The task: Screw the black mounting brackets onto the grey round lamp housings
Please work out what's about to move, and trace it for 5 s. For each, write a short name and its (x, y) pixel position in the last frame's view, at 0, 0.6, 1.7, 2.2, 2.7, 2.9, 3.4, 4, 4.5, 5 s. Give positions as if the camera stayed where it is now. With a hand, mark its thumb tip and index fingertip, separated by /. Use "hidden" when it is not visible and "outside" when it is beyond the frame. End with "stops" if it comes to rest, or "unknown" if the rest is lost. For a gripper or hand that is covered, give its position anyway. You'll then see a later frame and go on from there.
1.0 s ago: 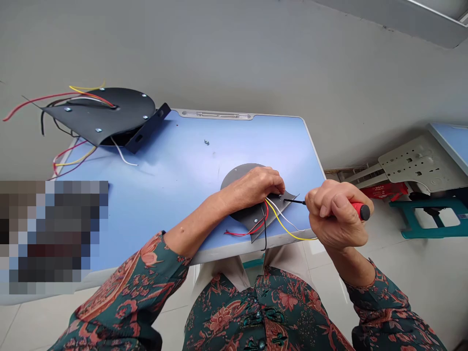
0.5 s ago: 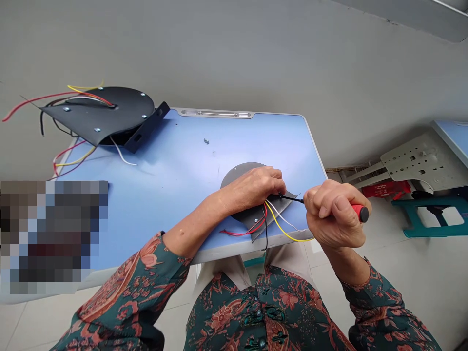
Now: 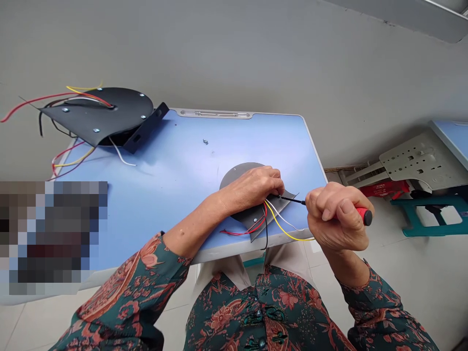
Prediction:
red-handled screwdriver: (344, 211) (330, 217) (336, 229) (336, 230) (337, 230) (337, 224) (339, 206) (313, 171) (310, 165) (305, 159)
left hand: (276, 188)/(278, 195) (276, 187)/(278, 195) (276, 186)/(279, 193) (275, 187)/(280, 192) (276, 188)/(281, 192) (276, 189)/(281, 193) (278, 191)/(281, 197) (278, 187)/(284, 193) (288, 189)/(283, 192) (282, 186)/(282, 194)
right hand: (336, 202)/(326, 221) (330, 207)/(312, 205) (337, 222)/(321, 215) (337, 223)/(323, 216) (333, 224)/(323, 216) (332, 217)/(320, 214) (326, 197)/(317, 209) (298, 167)/(310, 192) (290, 159)/(321, 185) (311, 160)/(294, 149)

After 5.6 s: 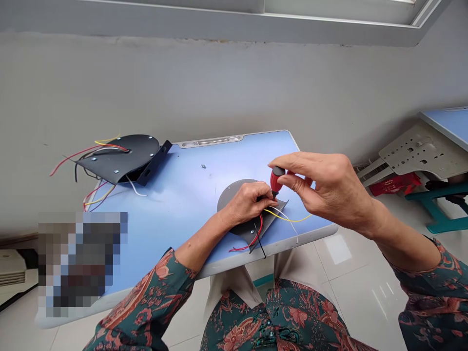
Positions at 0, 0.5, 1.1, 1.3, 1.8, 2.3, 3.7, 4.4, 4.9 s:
red-handled screwdriver: (276, 179) (281, 173) (281, 176) (283, 173) (281, 173) (279, 174) (297, 157) (290, 146) (287, 147)
left hand: (275, 199)/(271, 204) (274, 198)/(275, 205) (274, 197)/(274, 205) (272, 196)/(273, 206) (275, 198)/(271, 205) (272, 198)/(275, 206) (269, 187)/(272, 183) (200, 165)/(204, 163) (193, 160)/(201, 160)
right hand: (278, 175)/(274, 180) (280, 167)/(273, 169) (267, 175)/(277, 177) (270, 177)/(274, 175) (274, 176)/(272, 172) (276, 175)/(269, 173) (300, 133)/(300, 139) (300, 122)/(299, 130) (291, 132)/(293, 134)

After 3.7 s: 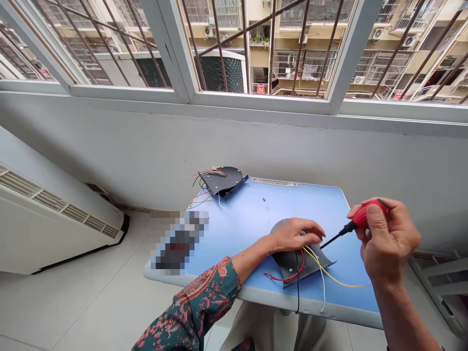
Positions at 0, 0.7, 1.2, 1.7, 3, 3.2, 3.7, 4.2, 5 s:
red-handled screwdriver: (356, 221) (346, 208) (343, 208) (344, 208) (339, 208) (337, 209) (351, 222) (351, 229) (351, 230)
left hand: (317, 237)/(320, 235) (260, 198)/(262, 198) (258, 194)/(262, 195) (303, 222)/(309, 227) stops
right hand: (362, 204)/(359, 207) (359, 193)/(356, 197) (349, 198)/(350, 199) (350, 198)/(350, 200) (344, 198)/(345, 202) (342, 199)/(343, 203) (365, 212)/(367, 217) (366, 221)/(366, 226) (366, 222)/(367, 226)

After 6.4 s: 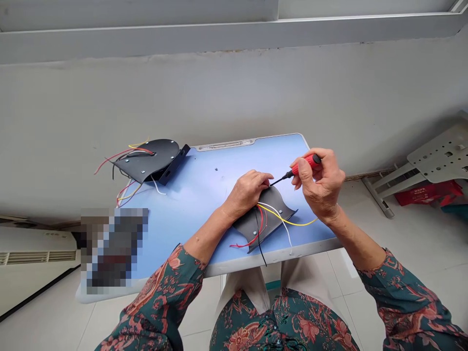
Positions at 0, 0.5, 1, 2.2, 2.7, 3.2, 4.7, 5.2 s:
red-handled screwdriver: (297, 170) (279, 157) (264, 153) (261, 156) (266, 155) (267, 154) (340, 135) (299, 156)
left hand: (265, 183)/(273, 180) (264, 182)/(271, 182) (262, 183)/(266, 187) (263, 182)/(266, 184) (264, 181)/(267, 184) (263, 181)/(267, 183) (265, 181)/(270, 183) (267, 182)/(272, 184)
right hand: (299, 160)/(304, 162) (271, 149)/(277, 152) (254, 151)/(258, 148) (252, 158)/(254, 154) (255, 156)/(259, 154) (257, 154)/(260, 152) (360, 110)/(359, 121) (302, 139)/(307, 146)

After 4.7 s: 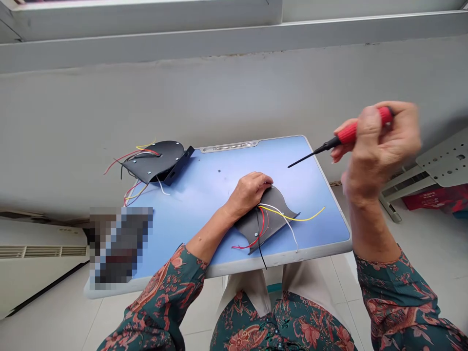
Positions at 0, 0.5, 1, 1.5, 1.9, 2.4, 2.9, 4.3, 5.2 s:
red-handled screwdriver: (342, 137) (301, 158) (302, 158) (301, 159) (299, 160) (295, 163) stops
right hand: (362, 112)/(362, 124) (304, 141)/(309, 148) (304, 142)/(309, 149) (304, 144)/(308, 150) (303, 146)/(307, 151) (299, 149)/(301, 153) (298, 152)/(300, 155) (297, 153)/(298, 154) (297, 154)/(295, 153)

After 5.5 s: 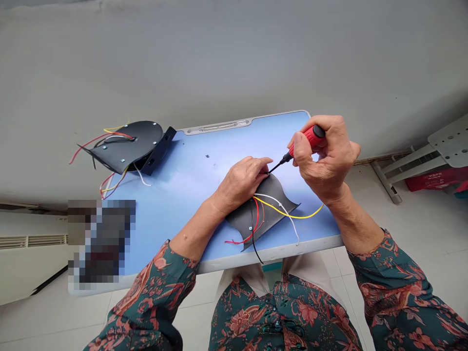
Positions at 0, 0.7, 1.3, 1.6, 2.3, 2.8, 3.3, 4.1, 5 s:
red-handled screwdriver: (294, 149) (294, 150) (288, 142) (276, 133) (264, 132) (265, 135) (260, 131) (270, 135) (265, 137)
left hand: (264, 172)/(273, 164) (264, 172)/(273, 164) (268, 164)/(270, 160) (273, 167)/(270, 170) (270, 168)/(263, 172) (273, 167)/(264, 174) (270, 168)/(262, 172) (271, 170)/(266, 172) (270, 170)/(266, 171)
right hand: (298, 133)/(295, 133) (298, 134)/(294, 126) (274, 130)/(280, 126) (257, 124)/(265, 120) (259, 120)/(263, 116) (256, 126)/(250, 114) (267, 122)/(251, 103) (260, 114)/(263, 119) (261, 118)/(262, 119)

